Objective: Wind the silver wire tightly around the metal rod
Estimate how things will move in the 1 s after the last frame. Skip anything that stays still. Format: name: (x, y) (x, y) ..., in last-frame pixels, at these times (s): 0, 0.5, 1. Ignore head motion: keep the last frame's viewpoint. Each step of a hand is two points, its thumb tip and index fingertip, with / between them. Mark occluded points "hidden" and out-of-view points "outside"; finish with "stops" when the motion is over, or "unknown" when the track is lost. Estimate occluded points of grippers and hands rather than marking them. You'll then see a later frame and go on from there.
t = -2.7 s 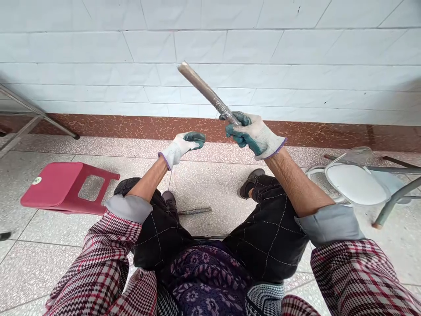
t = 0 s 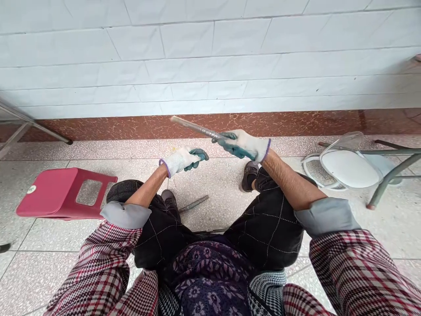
metal rod wrapped with silver wire: (204, 131) (206, 136) (210, 165)
right hand: (216, 145)/(213, 146) (221, 145)/(220, 140) (226, 162)/(225, 161)

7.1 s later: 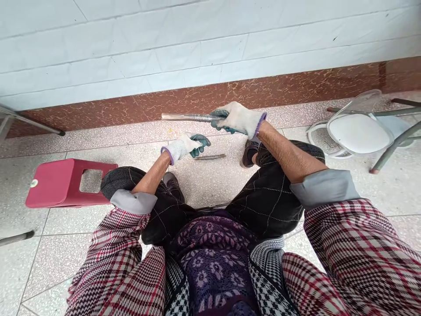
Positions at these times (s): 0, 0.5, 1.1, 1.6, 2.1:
metal rod wrapped with silver wire: (196, 118) (217, 149) (191, 109) (218, 145) (191, 119)
right hand: (215, 126)/(210, 126) (228, 143)/(232, 142) (210, 120)/(206, 121) (227, 143)/(230, 140) (213, 126)/(208, 128)

